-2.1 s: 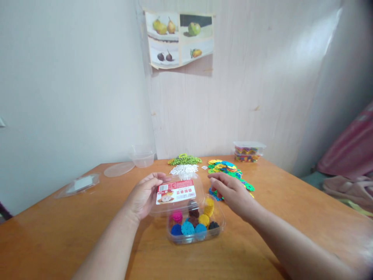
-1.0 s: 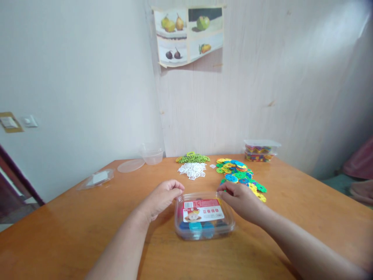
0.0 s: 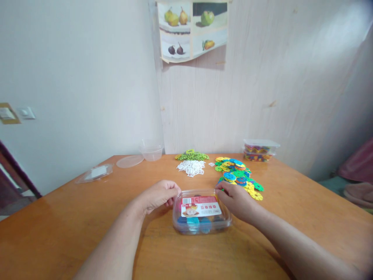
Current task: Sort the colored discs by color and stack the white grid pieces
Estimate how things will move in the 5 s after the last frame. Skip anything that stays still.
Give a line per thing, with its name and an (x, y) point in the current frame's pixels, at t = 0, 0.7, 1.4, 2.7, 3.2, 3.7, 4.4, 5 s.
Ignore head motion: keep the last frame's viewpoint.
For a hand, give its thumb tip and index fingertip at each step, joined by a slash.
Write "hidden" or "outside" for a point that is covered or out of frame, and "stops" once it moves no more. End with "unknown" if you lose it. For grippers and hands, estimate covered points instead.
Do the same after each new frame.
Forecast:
clear lid with red and white label: (200, 208) (199, 205) (199, 203) (197, 206) (191, 204) (190, 207) (191, 205) (198, 205)
clear tub of colored discs: (202, 220) (202, 220) (202, 218) (200, 224) (195, 222) (194, 225) (195, 223) (201, 220)
left hand: (180, 195)/(181, 197) (181, 184)/(179, 188) (184, 190)/(180, 193) (183, 190)/(181, 194) (177, 186)/(180, 193) (183, 193)/(178, 199) stops
right hand: (219, 190)/(218, 197) (224, 181)/(226, 191) (217, 189)/(221, 196) (209, 193)/(204, 184) (188, 212)/(191, 194) (187, 214)/(190, 192) (187, 213)/(190, 197) (195, 194)/(193, 184)

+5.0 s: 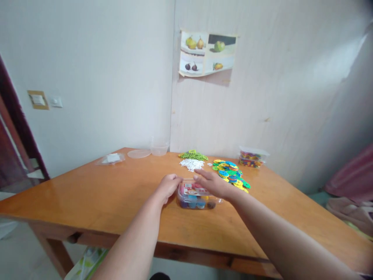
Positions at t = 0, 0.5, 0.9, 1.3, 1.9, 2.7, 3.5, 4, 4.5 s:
clear lid with red and white label: (196, 189) (197, 188) (196, 189) (195, 190) (197, 188) (197, 187) (222, 180) (244, 177) (257, 174)
clear tub of colored discs: (197, 200) (197, 199) (196, 199) (195, 199) (197, 199) (196, 197) (221, 190) (243, 187) (255, 182)
left hand: (184, 180)/(181, 183) (183, 175)/(180, 184) (184, 178)/(180, 185) (184, 178)/(179, 185) (180, 175)/(179, 184) (184, 178)/(179, 185) (208, 175)/(204, 180) (230, 171)/(226, 176) unknown
right hand: (195, 177)/(193, 173) (212, 174)/(209, 182) (207, 181)/(204, 182) (207, 182)/(203, 180) (217, 189)/(218, 178) unknown

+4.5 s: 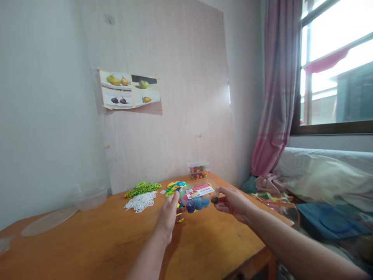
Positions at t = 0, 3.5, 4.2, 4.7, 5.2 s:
clear lid with red and white label: (198, 191) (203, 177) stops
clear tub of colored discs: (199, 201) (203, 182) stops
right hand: (216, 190)/(214, 193) (214, 178)/(215, 178) (216, 178)/(217, 178) (217, 180)/(218, 182) (210, 188)/(210, 191)

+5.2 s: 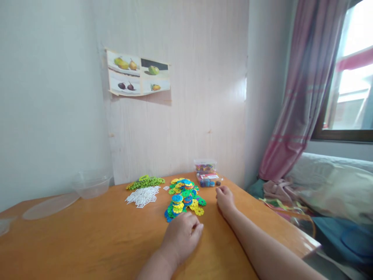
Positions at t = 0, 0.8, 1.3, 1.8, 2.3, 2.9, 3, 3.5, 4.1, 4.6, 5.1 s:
left hand: (200, 226)/(197, 235) (181, 207)/(174, 218) (173, 203)/(166, 216) (163, 202)/(161, 214) (155, 204)/(156, 213) (156, 206)/(157, 214) (156, 207)/(157, 215) (151, 209)/(152, 218) (108, 226)/(109, 236) (87, 235)/(86, 247) (94, 232)/(91, 246)
right hand: (217, 189)/(217, 192) (207, 196)/(208, 202) stops

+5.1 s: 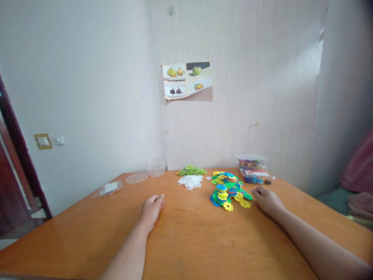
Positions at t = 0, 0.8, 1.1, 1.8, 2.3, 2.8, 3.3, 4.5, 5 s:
pile of white grid pieces: (191, 181) (191, 181) (191, 181) (191, 181) (191, 181) (195, 179) (195, 179) (189, 192) (197, 188)
left hand: (164, 196)/(163, 204) (169, 201)/(162, 209) (168, 199)/(163, 209) (173, 203)/(170, 209) (185, 192)/(184, 191) (197, 180)/(193, 176) (200, 181)/(196, 177) (196, 178)/(192, 178) (202, 175)/(199, 180)
right hand: (252, 191)/(256, 198) (235, 196)/(241, 203) (216, 214)/(221, 222) (210, 221)/(215, 226) (211, 220)/(215, 225) stops

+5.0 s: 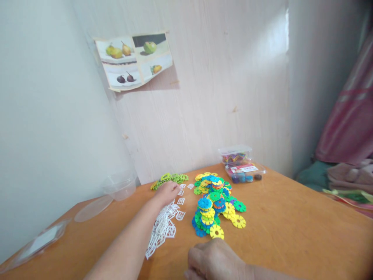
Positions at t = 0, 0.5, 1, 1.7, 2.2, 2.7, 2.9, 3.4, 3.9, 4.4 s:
white grid piece: hidden hidden hidden hidden hidden hidden (166, 235) (166, 234) (167, 239) (161, 250)
left hand: (181, 187)/(179, 193) (192, 192)/(192, 194) (184, 214)/(181, 207) (116, 239)/(119, 248) (123, 236)/(119, 254) (126, 235)/(120, 256) (125, 234)/(121, 253) (127, 233)/(124, 251) (126, 233)/(121, 253) (126, 234)/(122, 254)
right hand: (193, 276)/(199, 276) (196, 275)/(198, 277) (197, 273)/outside (194, 267)/(202, 276) (183, 269)/(188, 268) (149, 245)/(147, 238) (164, 228)/(161, 226) (165, 243)/(167, 229) (164, 230)/(164, 232) (161, 247)/(167, 245)

